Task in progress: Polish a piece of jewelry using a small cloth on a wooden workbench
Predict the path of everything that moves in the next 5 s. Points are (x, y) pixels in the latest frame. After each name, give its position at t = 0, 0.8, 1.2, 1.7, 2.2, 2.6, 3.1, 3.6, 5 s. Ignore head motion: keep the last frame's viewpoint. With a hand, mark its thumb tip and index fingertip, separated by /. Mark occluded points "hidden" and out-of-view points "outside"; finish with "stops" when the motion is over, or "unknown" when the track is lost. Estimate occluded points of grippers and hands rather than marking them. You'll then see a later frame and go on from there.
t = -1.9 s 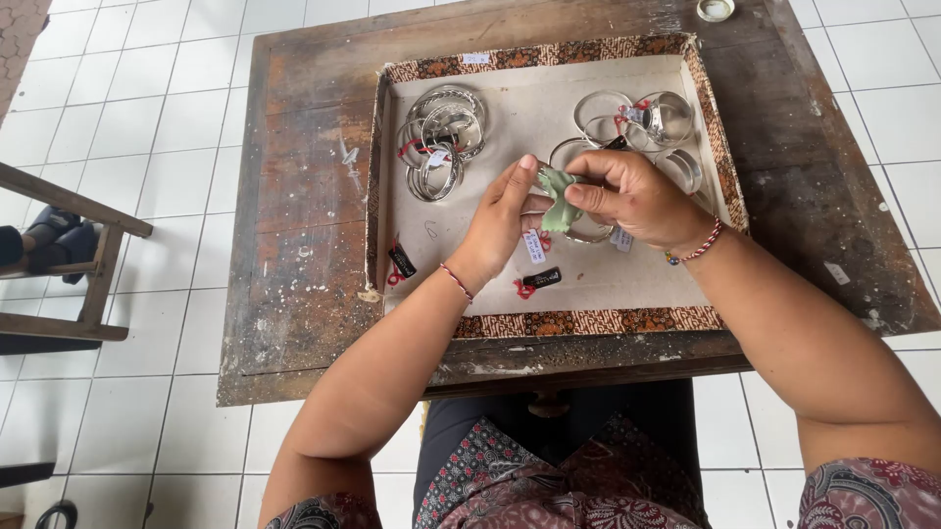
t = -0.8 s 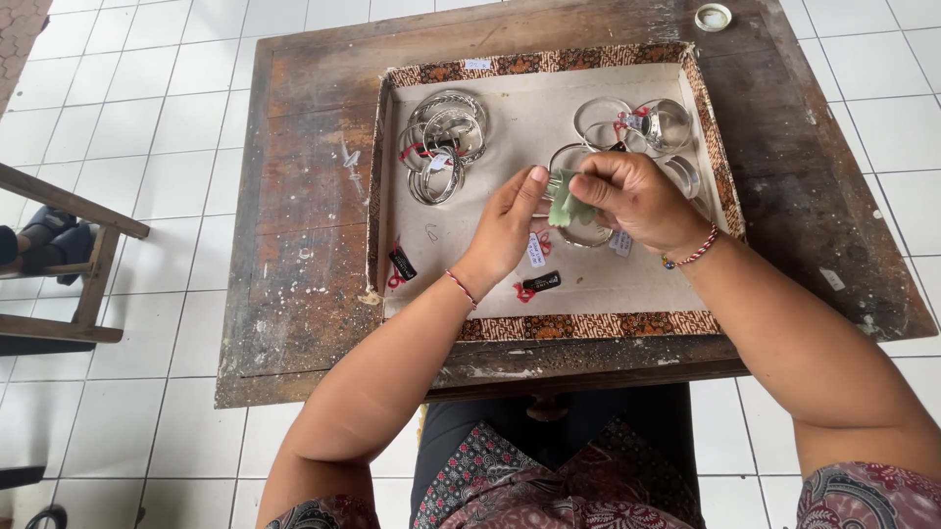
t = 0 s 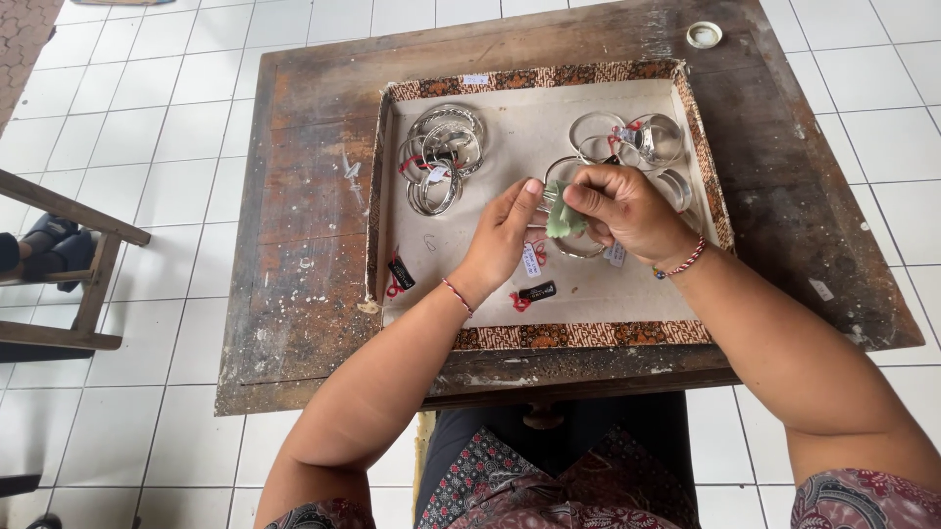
small green polishing cloth: (562, 210) (555, 215) (554, 231) (555, 224) (560, 230) (562, 227) (561, 214) (557, 219) (571, 210)
left hand: (535, 184)/(554, 185) (529, 182)/(552, 186) (545, 188)/(556, 193) (539, 188)/(549, 198) (544, 193)/(549, 209) (543, 192)/(544, 216) (535, 184)/(546, 202) (539, 182)/(549, 180) (539, 190)/(536, 222)
right hand: (563, 187)/(568, 209) (548, 202)/(557, 211) (551, 206)/(559, 216) (556, 208)/(560, 214) (559, 206)/(569, 217) (561, 204)/(572, 217) (559, 206)/(565, 212) (549, 217)/(558, 217) (561, 213)/(569, 200)

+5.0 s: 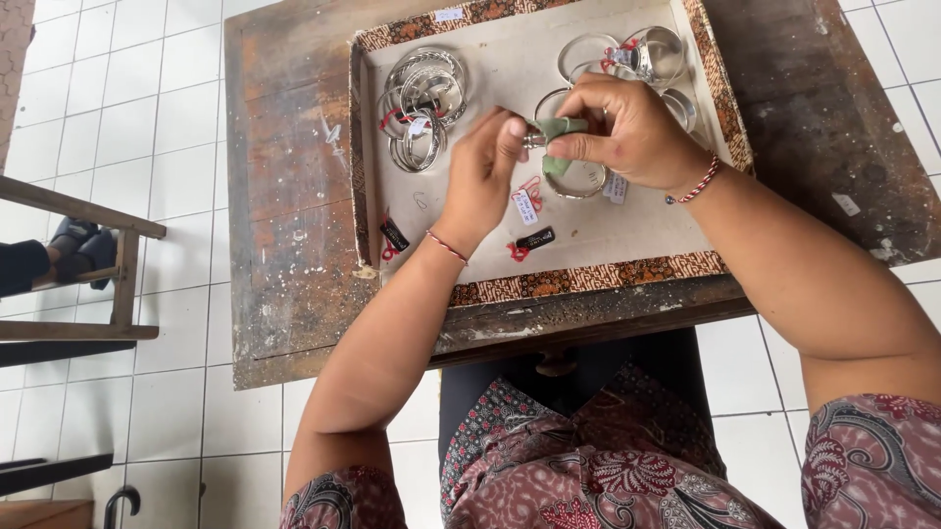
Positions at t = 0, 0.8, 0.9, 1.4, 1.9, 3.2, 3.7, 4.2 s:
small green polishing cloth: (559, 144) (546, 138) (537, 139) (540, 140) (539, 152) (538, 151) (531, 175) (537, 150)
silver multi-band bangle: (535, 140) (520, 122) (517, 121) (513, 122) (507, 136) (513, 141) (528, 142) (514, 137)
left hand: (517, 124)/(521, 161) (516, 120)/(504, 149) (503, 115)/(498, 143) (475, 106)/(508, 125) (473, 113)/(496, 146) (494, 119)/(521, 139) (523, 125)/(525, 163) (498, 111)/(513, 152)
right hand: (548, 149)/(556, 133) (566, 130)/(539, 121) (586, 96)/(564, 106) (553, 134)/(540, 134) (547, 143)/(538, 154) (539, 137)/(538, 148) (527, 158)/(545, 172) (534, 141)/(551, 155)

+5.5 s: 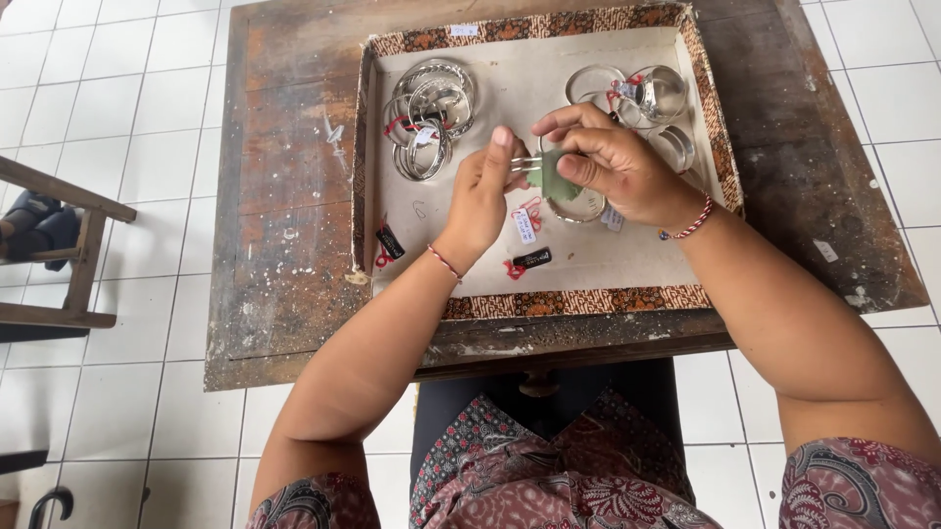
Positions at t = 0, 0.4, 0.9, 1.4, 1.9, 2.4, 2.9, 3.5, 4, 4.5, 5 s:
silver multi-band bangle: (526, 163) (530, 159) (540, 167) (533, 165) (532, 162) (540, 166) (547, 179) (536, 170) stops
left hand: (504, 133)/(520, 183) (500, 130)/(511, 181) (534, 142)/(538, 187) (517, 132)/(525, 184) (522, 135)/(523, 179) (539, 146)/(534, 194) (541, 146)/(558, 186) (541, 152)/(529, 194) (537, 140)/(535, 190) (527, 135)/(524, 188) (545, 140)/(542, 183)
right hand: (558, 163)/(570, 181) (566, 155)/(567, 186) (560, 171)/(572, 189) (556, 168)/(570, 188) (559, 165)/(568, 185) (550, 175)/(566, 191) (560, 159)/(571, 190) (545, 183)/(561, 194) (550, 172)/(543, 193) (557, 169)/(554, 184) (557, 170)/(549, 185)

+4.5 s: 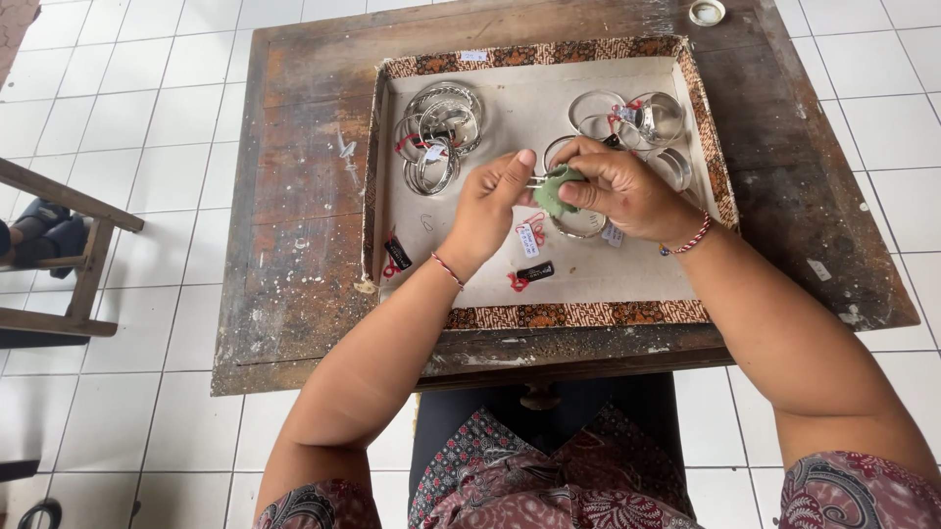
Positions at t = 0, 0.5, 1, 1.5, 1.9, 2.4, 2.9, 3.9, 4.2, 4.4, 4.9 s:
left hand: (533, 153)/(529, 203) (550, 158)/(546, 199) (551, 167)/(536, 212) (531, 153)/(527, 193) (525, 150)/(537, 181) (521, 151)/(543, 163) (530, 157)/(548, 171) (531, 156)/(552, 173) (527, 153)/(550, 172) (527, 154)/(549, 169) (540, 161)/(556, 176)
right hand: (561, 186)/(558, 200) (560, 186)/(553, 201) (553, 194)/(553, 208) (561, 187)/(553, 198) (558, 183)/(570, 196) (554, 187)/(560, 196) (554, 190)/(569, 195) (555, 195)/(578, 207) (558, 187)/(572, 206) (559, 179)/(573, 200) (563, 177)/(581, 206)

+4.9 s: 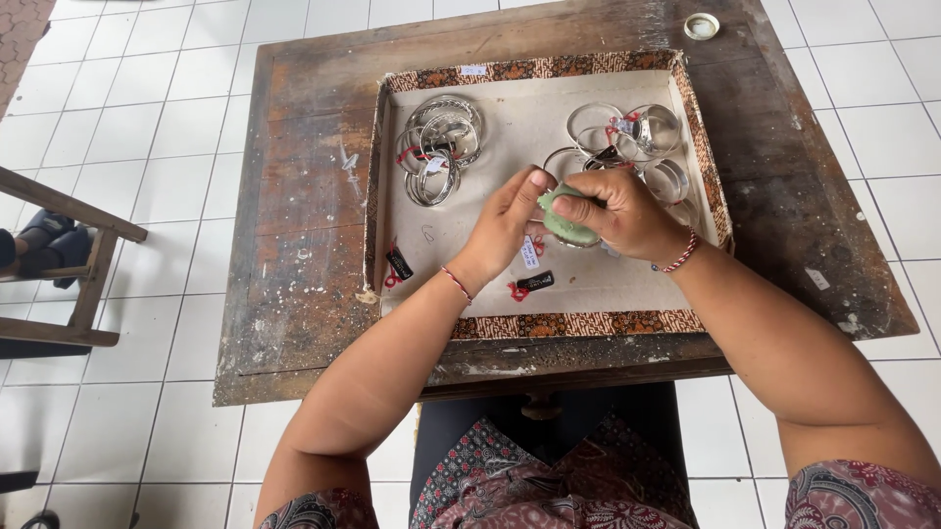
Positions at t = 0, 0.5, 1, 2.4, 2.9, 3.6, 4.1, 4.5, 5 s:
left hand: (538, 173)/(555, 188) (547, 185)/(559, 186) (547, 183)/(559, 200) (542, 181)/(554, 201) (547, 185)/(553, 205) (550, 185)/(542, 210) (529, 168)/(551, 191) (541, 182)/(545, 207) (542, 176)/(544, 207)
right hand: (561, 189)/(579, 217) (560, 187)/(576, 214) (562, 190)/(572, 214) (555, 207)/(576, 223) (553, 211)/(579, 222) (551, 212)/(572, 214) (560, 199)/(584, 216) (557, 210)/(577, 220) (546, 208)/(575, 215)

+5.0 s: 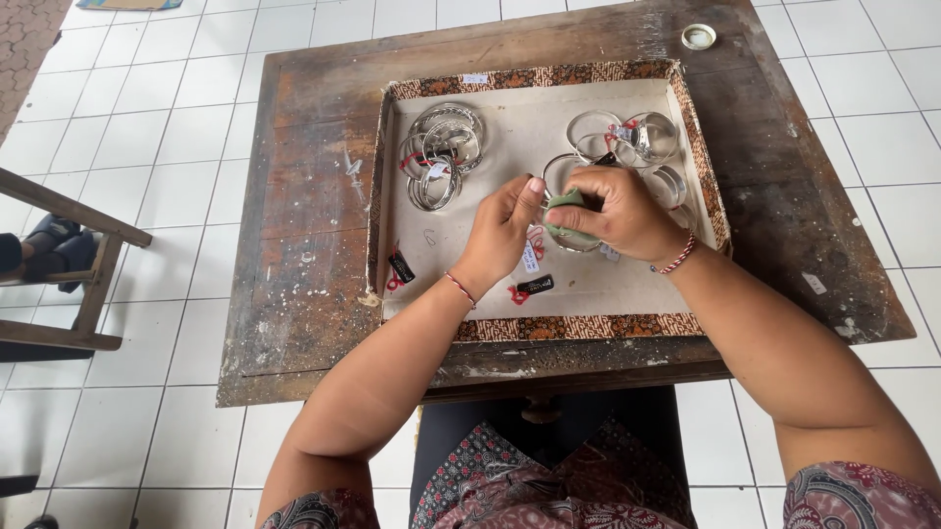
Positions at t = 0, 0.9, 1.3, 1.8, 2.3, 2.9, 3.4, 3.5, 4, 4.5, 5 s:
small green polishing cloth: (566, 210) (548, 192) (548, 192) (552, 199) (555, 194) (555, 192) (554, 203) (554, 201) (555, 210) (555, 195) (556, 207)
silver multi-band bangle: (545, 198) (533, 187) (536, 191) (537, 193) (538, 188) (539, 191) (537, 189) (537, 188) (536, 186) (523, 178) (537, 191)
left hand: (540, 182)/(542, 212) (527, 174)/(528, 207) (532, 173)/(532, 211) (531, 176)/(532, 210) (531, 175)/(530, 211) (532, 175)/(531, 209) (535, 177)/(539, 211) (530, 175)/(534, 207) (530, 173)/(538, 192) (531, 177)/(540, 172) (520, 168)/(533, 175)
right hand: (544, 213)/(573, 219) (555, 197)/(549, 172) (551, 189)/(554, 187) (553, 185)/(549, 185) (554, 197)/(562, 183) (556, 195)/(562, 181) (559, 190)/(565, 197) (555, 190)/(558, 195) (555, 199)/(560, 199) (553, 192)/(556, 196) (549, 199)/(551, 200)

